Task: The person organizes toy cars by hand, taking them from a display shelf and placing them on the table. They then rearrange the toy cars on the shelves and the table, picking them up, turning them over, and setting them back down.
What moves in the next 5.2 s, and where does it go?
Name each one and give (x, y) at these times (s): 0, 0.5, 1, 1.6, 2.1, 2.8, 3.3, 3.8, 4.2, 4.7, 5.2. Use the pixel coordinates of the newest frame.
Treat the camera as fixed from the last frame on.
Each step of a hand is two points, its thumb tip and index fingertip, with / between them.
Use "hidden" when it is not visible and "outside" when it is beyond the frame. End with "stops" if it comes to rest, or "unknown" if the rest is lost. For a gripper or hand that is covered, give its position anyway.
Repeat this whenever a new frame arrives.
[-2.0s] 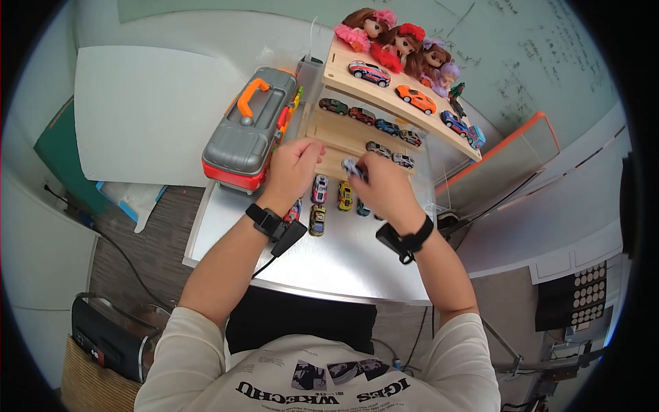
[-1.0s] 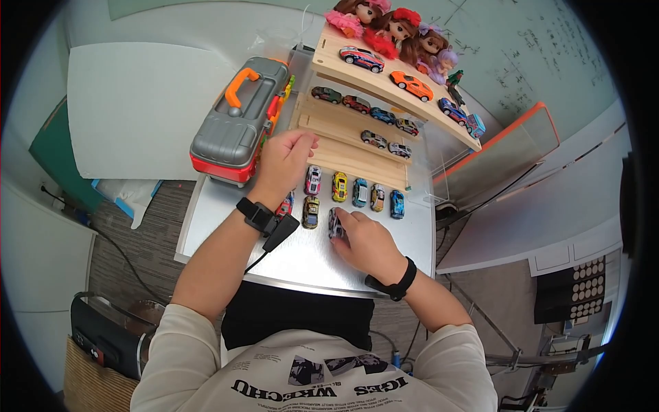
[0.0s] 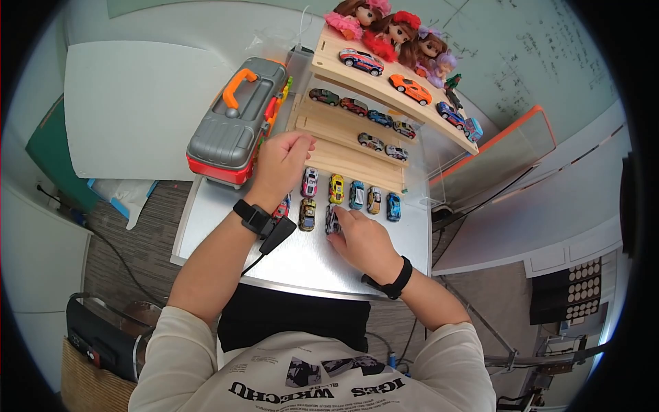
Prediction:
gray-green patterned toy car: (371, 141) (369, 142) (373, 197) (354, 230) (353, 227) stops
white patterned toy car: (396, 152) (396, 152) (396, 152) (396, 152) (396, 152) (396, 152) (391, 152) (381, 226) (373, 243) (371, 227) (371, 226)
right hand: (333, 236)/(339, 209) (375, 153)/(376, 138) (367, 204)/(375, 188) (354, 250)/(359, 224) unknown

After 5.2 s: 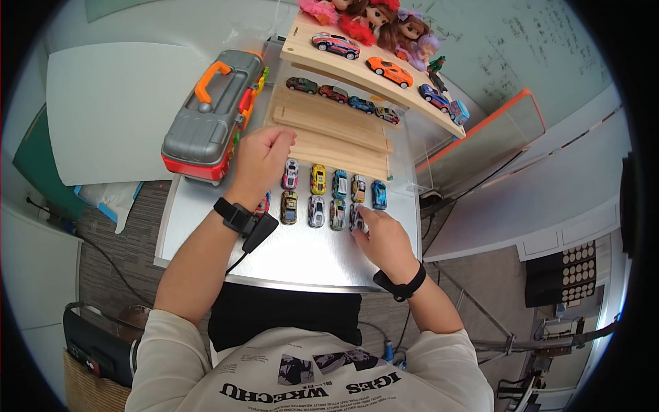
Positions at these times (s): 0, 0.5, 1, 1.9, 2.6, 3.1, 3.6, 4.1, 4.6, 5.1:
yellow, white and red toy car: (387, 115) (387, 115) (382, 116) (390, 185) (378, 227) stops
blue and black toy car: (361, 104) (361, 104) (361, 104) (361, 104) (361, 104) (361, 104) (361, 104) (361, 104) (359, 104) (347, 188)
left hand: (285, 135)/(292, 136) (284, 133)/(289, 135) (287, 133)/(291, 135) (285, 134)/(292, 135) (287, 135)/(294, 137) (287, 136)/(293, 137) (287, 135)/(292, 138) (286, 137)/(289, 142) (290, 139)/(281, 151) (290, 135)/(290, 141)
right hand: (359, 232)/(363, 210) (389, 137)/(390, 120) (393, 120)/(392, 107) (386, 193)/(395, 177) (376, 240)/(382, 219) (376, 233)/(383, 214) (376, 230)/(388, 211) (383, 173)/(390, 152) (360, 115)/(363, 98) (345, 198)/(352, 178)

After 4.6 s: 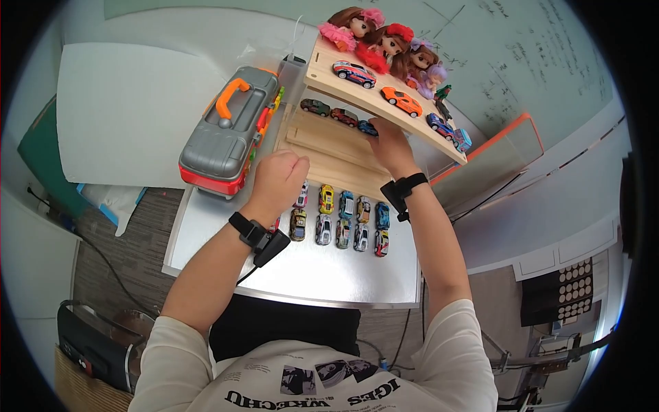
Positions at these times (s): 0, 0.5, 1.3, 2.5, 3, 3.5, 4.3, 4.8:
blue and black toy car: (368, 128) (355, 209) (380, 274) stops
red and black toy car: (344, 116) (344, 116) (344, 116) (344, 116) (344, 116) (344, 116) (350, 119) (383, 171)
left hand: (305, 160)/(295, 171) (305, 156)/(304, 161) (307, 160)/(308, 163) (307, 161)/(306, 164) (305, 161)/(304, 165) (316, 163)/(315, 168) (348, 126)/(350, 118) (377, 179)/(386, 174)
right hand: (368, 139)/(372, 122) (354, 218)/(360, 200) (375, 278)/(391, 275) (407, 241)/(409, 249) (417, 217)/(414, 227) (412, 223)/(412, 230) (407, 223)/(409, 232) (406, 223)/(409, 233)

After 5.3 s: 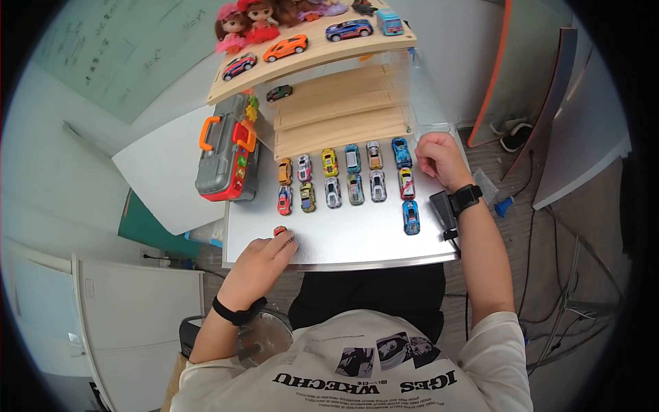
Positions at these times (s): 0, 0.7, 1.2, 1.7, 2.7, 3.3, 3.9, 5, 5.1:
dark green toy car: (279, 93) (279, 93) (279, 93) (279, 93) hidden hidden (312, 230) (308, 221) (308, 222)
left hand: (281, 259)/(292, 245) (280, 253)/(292, 235) (280, 250)/(289, 235) (281, 250)/(289, 233) (288, 95)/(287, 92) (308, 241)/(321, 227) (308, 257)/(318, 240) (306, 245)/(312, 230) (305, 246)/(312, 231)

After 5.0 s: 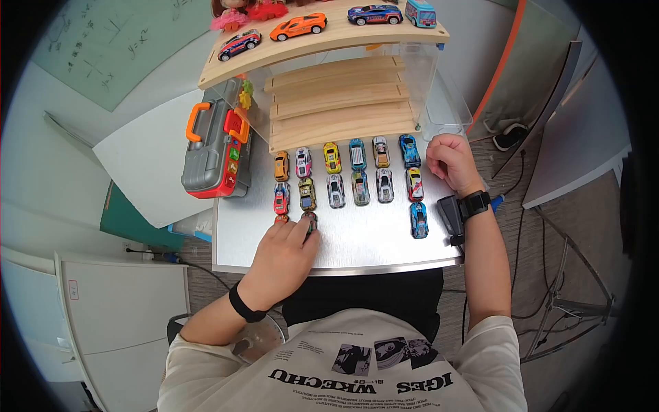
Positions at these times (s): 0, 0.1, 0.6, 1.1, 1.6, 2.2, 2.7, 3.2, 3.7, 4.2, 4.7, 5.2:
red, white and blue toy race car: (239, 45) (239, 45) (239, 45) (239, 45) (239, 45) (242, 42) (364, 247) (353, 235) (343, 224) (339, 219) stops
left hand: (308, 250)/(315, 233) (307, 251)/(315, 234) (309, 249)/(316, 231) (294, 134)/(289, 111) (332, 95)/(329, 79) (242, 45)/(233, 26) (343, 250)/(358, 232) (349, 274)/(361, 257) (341, 255)/(347, 238) (339, 249)/(344, 230) stops

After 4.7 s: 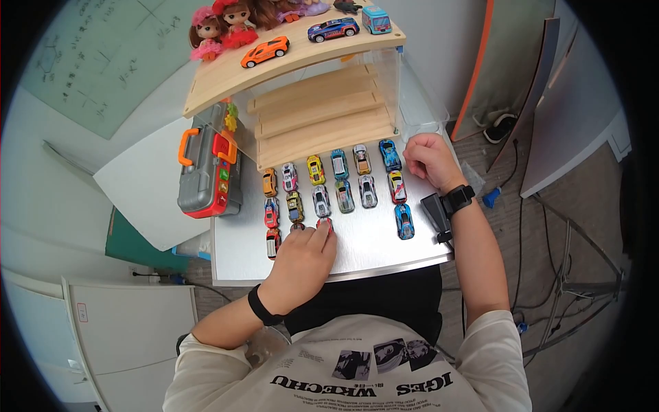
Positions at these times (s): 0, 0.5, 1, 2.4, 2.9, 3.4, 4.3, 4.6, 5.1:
red, white and blue toy race car: (324, 226) (326, 227) (327, 228) (336, 236) (336, 236) (336, 236) hidden hidden hidden
light blue toy bus: (376, 21) (376, 21) (376, 21) (396, 27) (389, 178) (362, 251) (352, 219) stops
left hand: (327, 253)/(330, 236) (329, 253)/(331, 237) (329, 254)/(332, 236) (396, 32)/(398, 12) (387, 188)/(407, 153) (359, 262)/(364, 238) (352, 239)/(354, 222) stops

